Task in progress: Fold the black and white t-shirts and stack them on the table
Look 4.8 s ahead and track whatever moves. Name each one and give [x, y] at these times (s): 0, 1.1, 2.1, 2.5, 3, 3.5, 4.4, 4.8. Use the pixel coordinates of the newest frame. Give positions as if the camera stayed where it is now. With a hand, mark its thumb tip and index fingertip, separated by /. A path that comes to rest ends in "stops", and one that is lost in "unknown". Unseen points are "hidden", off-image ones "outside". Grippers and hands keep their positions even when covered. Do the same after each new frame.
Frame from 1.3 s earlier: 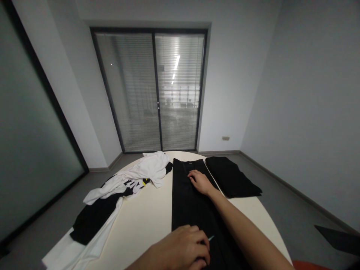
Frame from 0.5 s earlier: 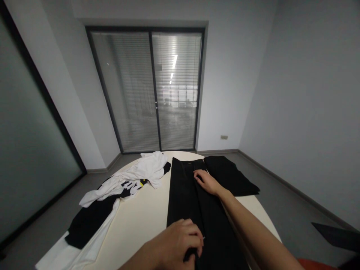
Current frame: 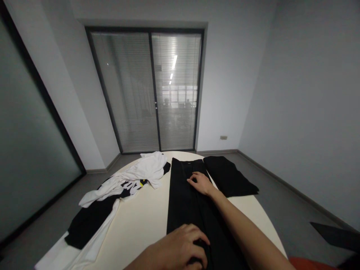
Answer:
black trousers: [193, 206] [194, 206] [191, 197] [191, 196] [192, 199] [194, 205] stops
left hand: outside [191, 254]/[201, 224] [188, 240]/[200, 229] [189, 240]/[200, 230] [190, 252]/[200, 220] [189, 254]/[203, 229] [187, 241]/[199, 225] [187, 229]/[193, 211]
right hand: [189, 180]/[190, 182] [187, 175]/[191, 178] [178, 161]/[180, 159] [177, 162]/[178, 158] [181, 165]/[179, 164] [201, 178]/[192, 177] [196, 178]/[194, 175] [186, 181]/[192, 174]

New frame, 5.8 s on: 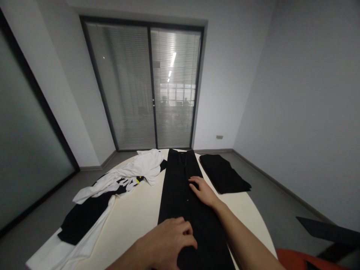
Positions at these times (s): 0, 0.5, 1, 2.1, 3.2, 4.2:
black trousers: [187, 200] [186, 198] [187, 192] [185, 185] [184, 184] [184, 204]
left hand: outside/[196, 250] [192, 256]/[193, 253] [189, 221]/[186, 222] [171, 199]/[172, 194] [173, 217]/[180, 212] [166, 228]/[168, 217]
right hand: [190, 184]/[188, 181] [189, 193]/[189, 195] [196, 228]/[189, 214] [199, 189]/[192, 185] [192, 210]/[192, 202] [204, 228]/[204, 219]

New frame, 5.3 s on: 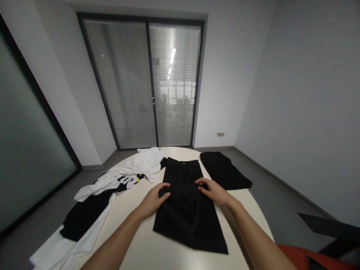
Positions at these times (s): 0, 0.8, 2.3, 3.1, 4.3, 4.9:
black trousers: [186, 201] [185, 212] [187, 223] [187, 223] [189, 202] [190, 210]
left hand: [169, 193]/[171, 185] [166, 196]/[167, 182] [166, 190]/[167, 186] [168, 198]/[171, 187] [182, 220]/[186, 200] [185, 224]/[190, 217]
right hand: [199, 189]/[195, 184] [197, 192]/[195, 190] [200, 192]/[197, 191] [199, 188]/[195, 186] [190, 193]/[191, 181] [191, 196]/[191, 189]

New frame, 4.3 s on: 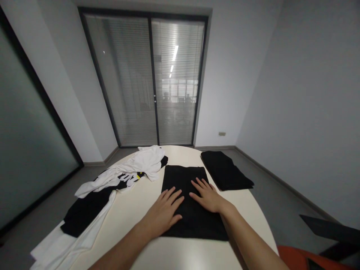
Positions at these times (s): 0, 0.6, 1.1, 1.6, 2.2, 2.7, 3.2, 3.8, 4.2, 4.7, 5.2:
black trousers: [188, 201] [189, 209] [188, 222] [188, 223] [188, 227] [188, 225] [186, 222] [186, 221] [186, 222] [186, 221] [183, 203]
left hand: [181, 219]/[186, 199] [184, 224]/[190, 216] [179, 213]/[182, 205] [171, 200]/[173, 186] [165, 191]/[165, 192] [176, 207]/[178, 195] [163, 191]/[162, 180] [161, 187]/[160, 177] [159, 193]/[168, 185] [165, 187]/[166, 186] [159, 178]/[159, 175]
right hand: [190, 192]/[192, 180] [191, 195]/[191, 188] [191, 198]/[190, 191] [193, 190]/[192, 181] [193, 190]/[192, 190] [191, 198]/[191, 193] [198, 185]/[198, 178] [201, 184]/[201, 180] [203, 184]/[203, 182] [201, 180]/[204, 179] [205, 177]/[205, 176]

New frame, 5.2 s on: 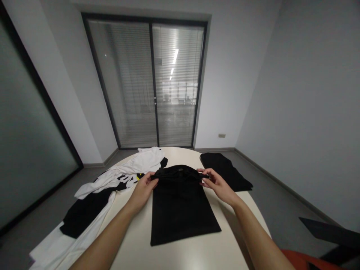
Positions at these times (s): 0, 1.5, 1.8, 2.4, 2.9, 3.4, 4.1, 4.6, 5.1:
black trousers: [182, 204] [180, 199] [179, 202] [179, 203] [187, 210] [190, 214] [193, 212] [193, 209] [203, 183]
left hand: [159, 179]/[158, 176] [158, 211]/[163, 204] [163, 218]/[160, 216] [170, 225]/[175, 196] [177, 231]/[188, 209] [178, 216]/[184, 196] [184, 230]/[190, 201] [186, 225]/[189, 198] [175, 202]/[170, 186]
right hand: [204, 178]/[204, 177] [203, 214]/[195, 201] [200, 206]/[203, 206] [184, 201]/[180, 185] [192, 198]/[184, 185] [199, 188]/[195, 182] [195, 189]/[202, 194] [197, 189]/[200, 190] [204, 166]/[205, 165]

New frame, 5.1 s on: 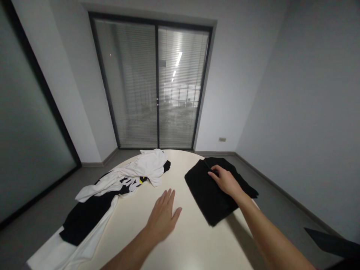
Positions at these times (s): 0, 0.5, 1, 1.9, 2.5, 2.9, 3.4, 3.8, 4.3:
black trousers: [211, 191] [226, 170] [227, 176] [231, 176] stops
white t-shirt: [134, 170] [134, 170] [134, 170] [134, 170] [143, 176] [141, 182] [147, 191] [143, 202] [134, 201]
left hand: [180, 209]/[175, 192] [180, 208]/[176, 193] [179, 208]/[176, 193] [153, 186]/[154, 179] [173, 203]/[182, 191] [169, 200]/[175, 186] [175, 210]/[178, 202] [183, 218]/[186, 197] [155, 185]/[151, 178]
right hand: [210, 172]/[211, 171] [224, 152]/[226, 152] [227, 159]/[231, 159] [193, 185]/[194, 180] [188, 193]/[186, 179] [186, 199]/[180, 195] [190, 186]/[189, 184] [184, 202]/[182, 189] [180, 213]/[178, 209]

